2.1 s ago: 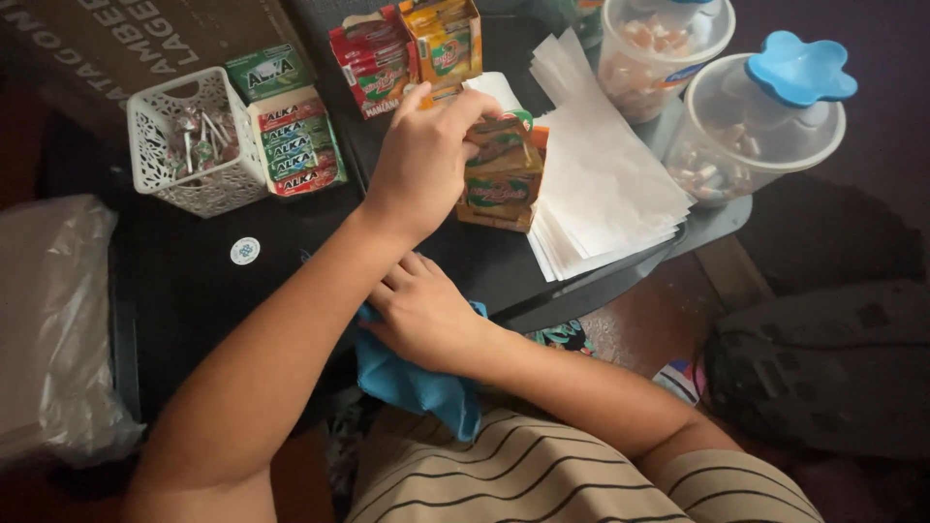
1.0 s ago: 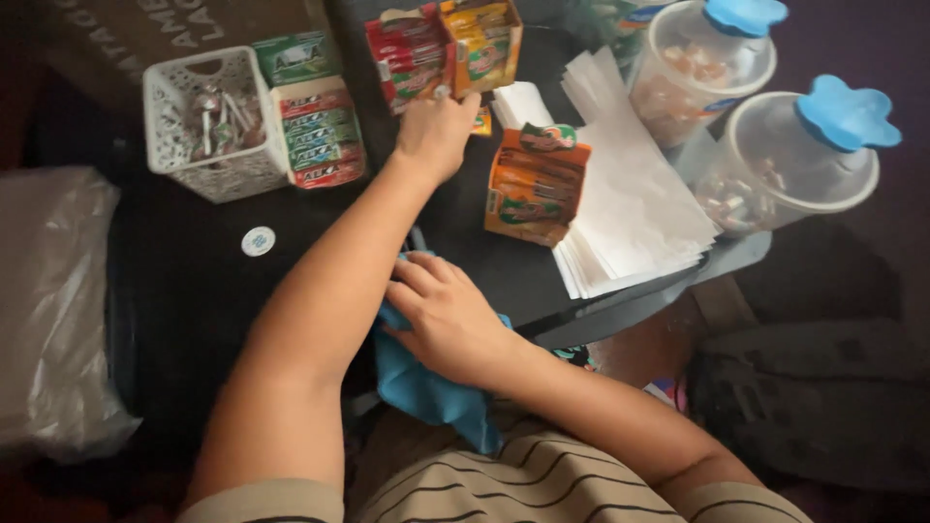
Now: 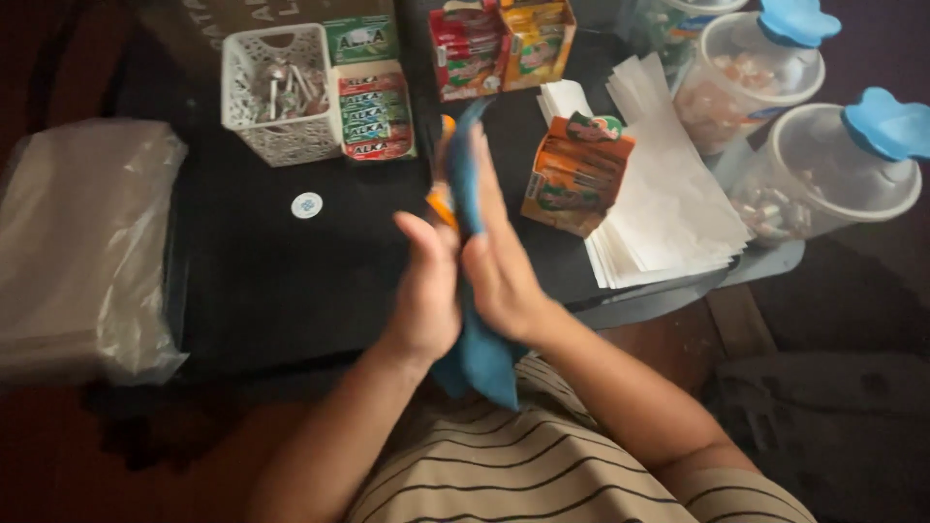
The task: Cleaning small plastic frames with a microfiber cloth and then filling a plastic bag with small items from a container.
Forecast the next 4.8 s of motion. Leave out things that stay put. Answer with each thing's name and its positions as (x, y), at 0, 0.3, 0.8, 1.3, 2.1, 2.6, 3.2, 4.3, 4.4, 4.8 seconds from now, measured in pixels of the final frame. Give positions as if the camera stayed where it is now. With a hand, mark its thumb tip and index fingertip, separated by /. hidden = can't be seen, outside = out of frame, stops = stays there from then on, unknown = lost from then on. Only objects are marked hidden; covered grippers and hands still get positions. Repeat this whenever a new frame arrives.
blue microfiber cloth: (477, 312) (493, 308) (490, 310) (452, 301) (458, 323) (486, 317) stops
orange and yellow sachet: (443, 189) (491, 171) (445, 212) (427, 187) (404, 156) (595, 147) (603, 136) (583, 156) (586, 159) (588, 164)
left hand: (430, 212)/(458, 165) (490, 230)/(478, 144) (414, 201)/(424, 172) (355, 210)/(412, 163) (404, 160)/(394, 128) (587, 152)/(582, 116) (553, 199)/(553, 172) (575, 196)/(569, 159) (571, 194)/(572, 153) (566, 201)/(575, 142)
right hand: (473, 247)/(465, 155) (493, 234)/(485, 183) (477, 186)/(476, 203) (417, 323)/(397, 203) (434, 278)/(444, 229) (618, 143)/(629, 119) (626, 132)/(646, 115) (591, 160)/(604, 160) (591, 164)/(604, 164) (600, 147)/(610, 149)

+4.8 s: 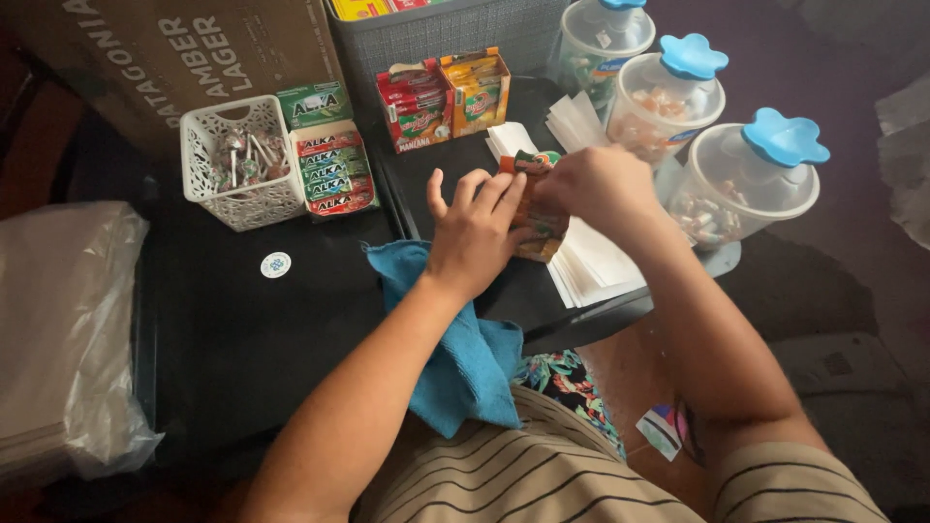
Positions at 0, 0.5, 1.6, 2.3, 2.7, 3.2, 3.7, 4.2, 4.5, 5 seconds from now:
blue microfiber cloth: (461, 356) (461, 356) (461, 356) (461, 356) (461, 356) (461, 356) (461, 356) (461, 356) (461, 356) (451, 327)
orange sachet display box: (538, 215) (529, 211) (552, 152) (562, 46) (546, 64) (538, 76) (528, 74) (529, 68) (527, 78) (529, 93)
left hand: (523, 232)/(523, 179) (518, 255)/(494, 163) (547, 235)/(488, 156) (567, 313)/(577, 264) (568, 315)/(580, 267) (567, 315)/(580, 267) (566, 313)/(579, 265) (564, 312)/(577, 264) (558, 291)/(566, 255) (446, 367)/(455, 334)
right hand: (546, 181)/(556, 181) (551, 257)/(555, 172) (576, 185)/(577, 132) (578, 65)/(579, 25) (573, 65)/(572, 30) (583, 85)/(582, 70) (546, 105)/(559, 76) (513, 109)/(550, 108) (520, 122)/(544, 86) (564, 252)/(568, 213)

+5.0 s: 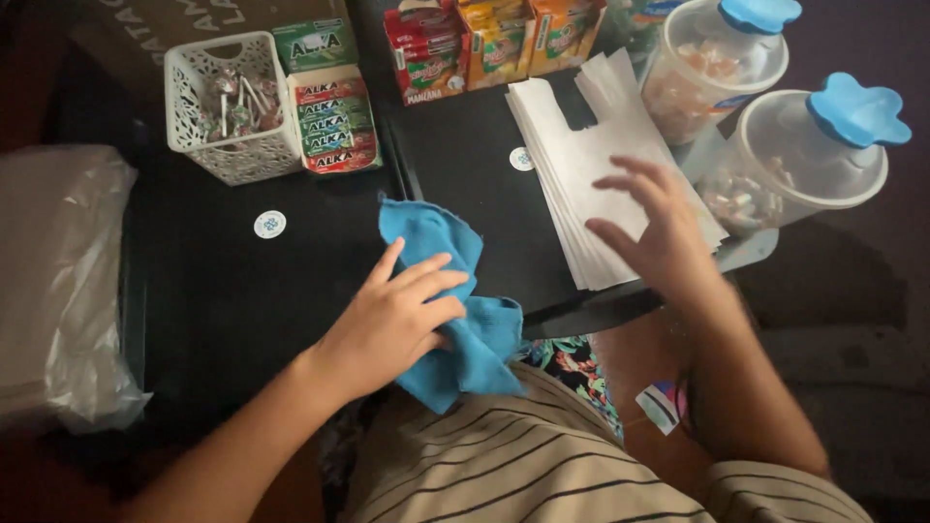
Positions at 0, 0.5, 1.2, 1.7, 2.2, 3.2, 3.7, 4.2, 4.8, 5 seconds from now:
blue microfiber cloth: (453, 302) (444, 232) (446, 190) (393, 184) (465, 221) (433, 269) (219, 310) (184, 298) stops
clear plastic jar of multicolored candies: (788, 171) (788, 171) (788, 171) (788, 171) (788, 171) (788, 171) (788, 171) (788, 171) (826, 156) (869, 136)
clear lid with blue flower cap: (836, 129) (836, 129) (836, 129) (836, 129) (836, 129) (836, 129) (836, 129) (836, 129) (847, 127) (914, 107)
left hand: (446, 344)/(458, 311) (399, 127)/(401, 100) (280, 86)/(312, 78) (197, 147)/(185, 171) (294, 192)/(307, 162) (384, 246)/(349, 159) (174, 321)/(168, 238) (278, 340)/(274, 275) (299, 331)/(282, 299) (301, 337)/(283, 299)
right hand: (585, 228)/(593, 184) (541, 245)/(475, 206) (687, 123)/(590, 110) (641, 190)/(646, 115) (663, 177)/(654, 113) (502, 223)/(500, 177) (578, 244)/(574, 233) (870, 218)/(913, 211) (747, 182)/outside (762, 178)/outside

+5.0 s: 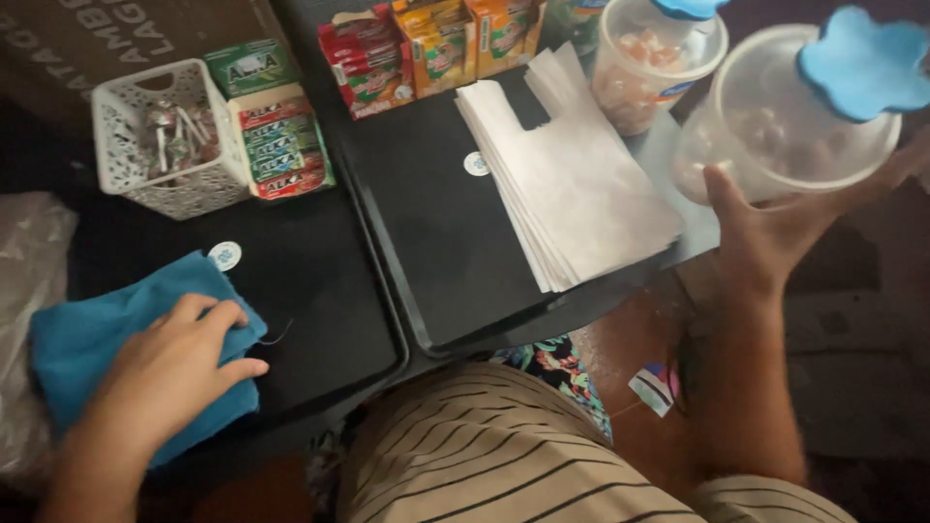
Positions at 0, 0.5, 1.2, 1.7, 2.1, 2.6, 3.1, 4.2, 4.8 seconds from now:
clear plastic jar of multicolored candies: (777, 128) (419, 112) (369, 101) stops
clear lid with blue flower cap: (836, 87) (421, 49) (356, 62) (353, 27) (281, 63) (217, 94) (230, 94) stops
white plastic bag: (581, 183) (581, 183) (581, 183) (581, 183) (581, 183) (581, 183) (581, 183) (561, 197) (564, 197)
left hand: (260, 371)/(238, 333) (266, 379)/(241, 333) (401, 301)/(379, 229) (397, 288)/(371, 219) (395, 289)/(373, 224) (400, 287)/(380, 224) (399, 290)/(378, 229) (441, 276)/(424, 210) (451, 263)/(430, 213)
right hand: (704, 166)/(909, 145) (417, 150)/(482, 49) (353, 87)/outside (333, 39)/outside unknown

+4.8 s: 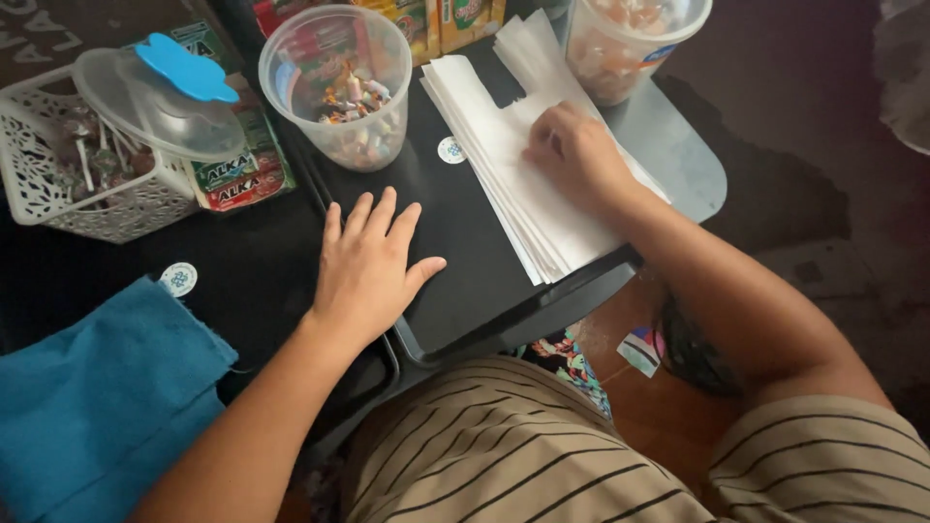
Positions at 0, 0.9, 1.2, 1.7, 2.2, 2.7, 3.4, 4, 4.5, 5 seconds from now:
white plastic bag: (555, 177) (561, 151) (526, 118) (450, 211) (428, 255) (438, 247) (441, 254) (438, 208) (398, 172) (393, 163)
left hand: (442, 261)/(413, 208) (434, 262)/(413, 208) (371, 196)/(345, 132) (377, 187)/(356, 202) (374, 192)/(342, 205) (340, 213)/(336, 212) (346, 180)/(346, 211) (363, 193)/(368, 185) (316, 162)/(347, 180) (313, 164)/(328, 153)
right hand: (525, 158)/(535, 138) (572, 90)/(576, 99) (504, 48)/(510, 90) (426, 66)/(372, 118) (383, 176)/(380, 167) (398, 179)/(385, 145) (489, 150)/(393, 76) (438, 98)/(426, 100) (448, 114)/(431, 121) (445, 196)/(408, 153)

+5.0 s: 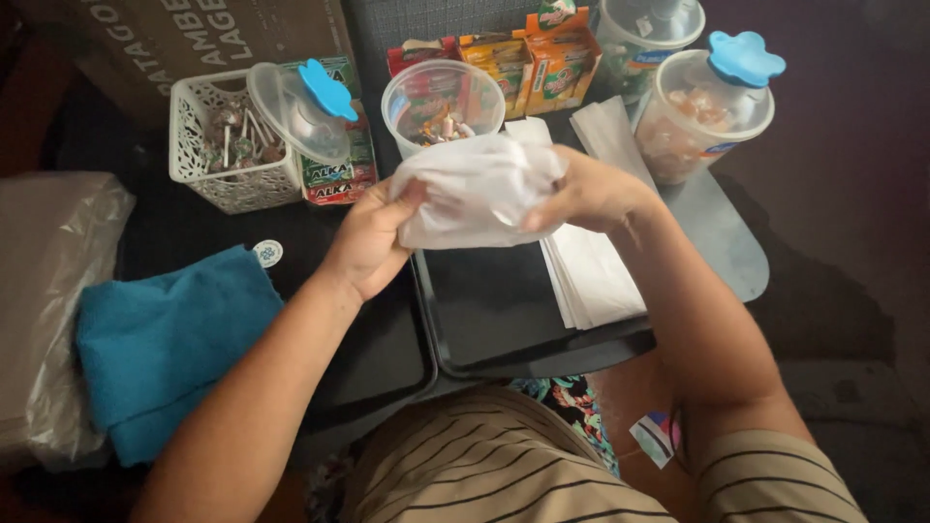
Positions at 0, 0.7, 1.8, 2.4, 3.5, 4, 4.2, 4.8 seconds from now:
clear plastic jar of multicolored candies: (443, 113) (443, 113) (443, 113) (444, 132) (470, 148) stops
white plastic bag: (477, 192) (469, 227) (470, 225) (496, 248) (496, 248) (496, 248) (496, 248) (475, 246)
handful of small wrapped candies: hidden hidden hidden hidden (461, 140) (493, 217) (487, 237) (484, 240)
left hand: (424, 177)/(437, 171) (428, 261)/(440, 246) (475, 260)/(456, 237) (451, 229)/(426, 184) (489, 160)/(478, 166) (488, 221)/(489, 210) (479, 244)/(481, 231) (536, 304)/(549, 276)
right hand: (524, 223)/(499, 184) (516, 253)/(520, 253) (477, 175)/(478, 137) (481, 193)/(483, 181) (511, 137)/(504, 113) stops

